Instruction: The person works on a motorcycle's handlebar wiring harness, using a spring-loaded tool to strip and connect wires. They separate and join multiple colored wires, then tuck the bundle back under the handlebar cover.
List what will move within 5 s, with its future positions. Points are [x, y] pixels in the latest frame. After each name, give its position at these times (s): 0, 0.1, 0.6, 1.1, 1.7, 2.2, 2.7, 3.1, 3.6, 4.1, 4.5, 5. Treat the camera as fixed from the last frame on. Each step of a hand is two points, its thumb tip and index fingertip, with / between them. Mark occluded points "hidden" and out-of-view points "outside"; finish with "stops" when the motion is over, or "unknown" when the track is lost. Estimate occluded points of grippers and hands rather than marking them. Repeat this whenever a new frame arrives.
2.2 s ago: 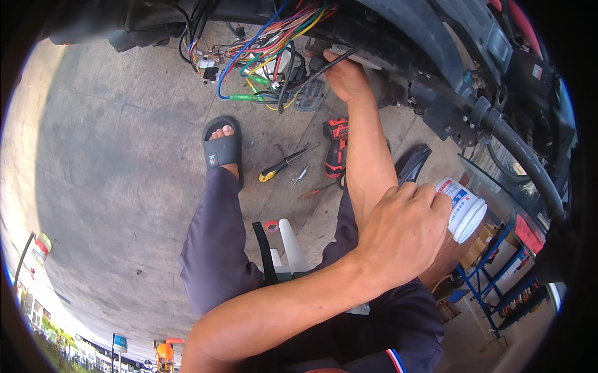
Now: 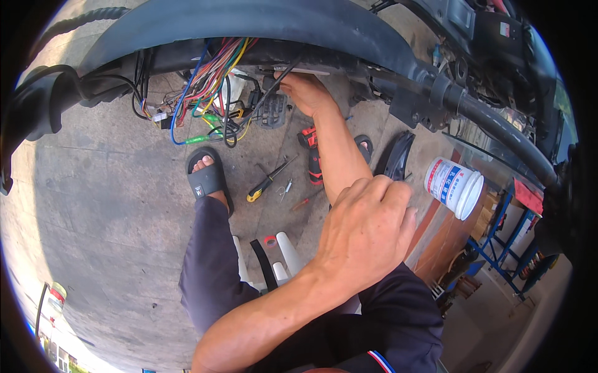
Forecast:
left hand: [406, 213]/[403, 195] [407, 213]/[403, 195] [404, 208]/[401, 189] [405, 209]/[403, 191] [405, 208]/[403, 190] [408, 208]/[403, 190] [409, 207]/[406, 190] [415, 205]/[410, 190] [413, 203]/[408, 191] [416, 204]/[412, 189] [410, 203]/[407, 183] [419, 198]/[415, 181]
right hand: [273, 77]/[269, 65] [273, 76]/[270, 66] [274, 82]/[269, 71] [267, 82]/[261, 73] [268, 77]/[260, 72] [266, 76]/[262, 75] [269, 74]/[265, 71] [270, 75]/[265, 71] [267, 77]/[263, 73] [266, 81]/[263, 76] [263, 84]/[261, 73] [266, 76]/[261, 71]

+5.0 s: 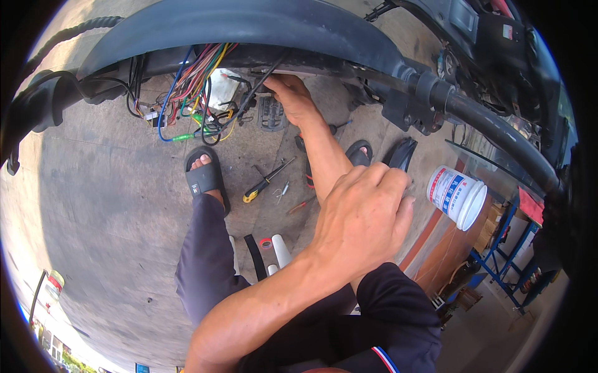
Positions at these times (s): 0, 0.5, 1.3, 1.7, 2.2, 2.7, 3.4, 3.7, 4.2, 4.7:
left hand: [405, 202]/[401, 184] [405, 204]/[402, 192] [410, 229]/[405, 218] [406, 220]/[403, 212] [408, 218]/[404, 209] [403, 219]/[401, 209] [400, 203]/[395, 194] [405, 192]/[399, 184] [411, 173]/[403, 164] [416, 170]/[409, 162]
right hand: [261, 79]/[258, 74] [273, 74]/[267, 70] [257, 80]/[257, 76] [257, 80]/[258, 72] [252, 88]/[255, 76] [251, 80]/[253, 81] [251, 86]/[260, 75] [262, 93]/[265, 85] [265, 97]/[269, 86] [264, 98]/[270, 85]

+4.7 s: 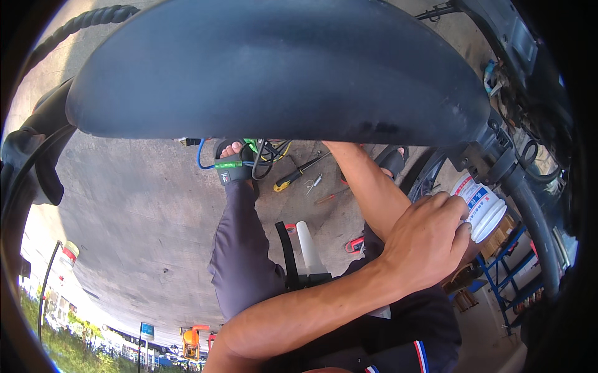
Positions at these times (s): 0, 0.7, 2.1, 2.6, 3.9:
left hand: [461, 225]/[457, 216] [461, 235]/[454, 227] [455, 246]/[449, 236] [453, 245]/[448, 236] [446, 250]/[442, 238]
right hand: [312, 93]/[320, 78] [314, 78]/[315, 69] stops

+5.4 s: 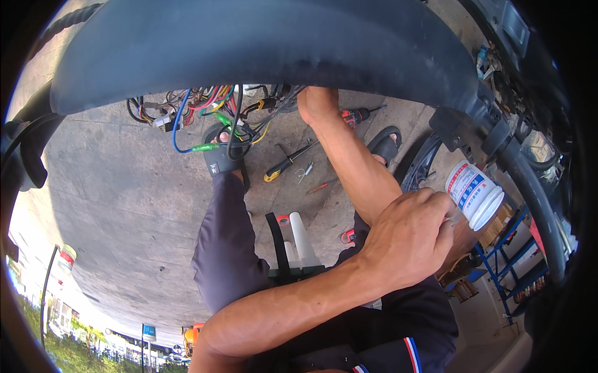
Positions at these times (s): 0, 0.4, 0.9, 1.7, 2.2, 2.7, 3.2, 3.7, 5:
right hand: [308, 59]/[311, 44] [306, 64]/[309, 50] [293, 74]/[302, 62] [297, 83]/[306, 70] [302, 81]/[310, 67] [305, 87]/[313, 73] [303, 87]/[308, 73] [295, 82]/[298, 68] [289, 61]/[294, 58]

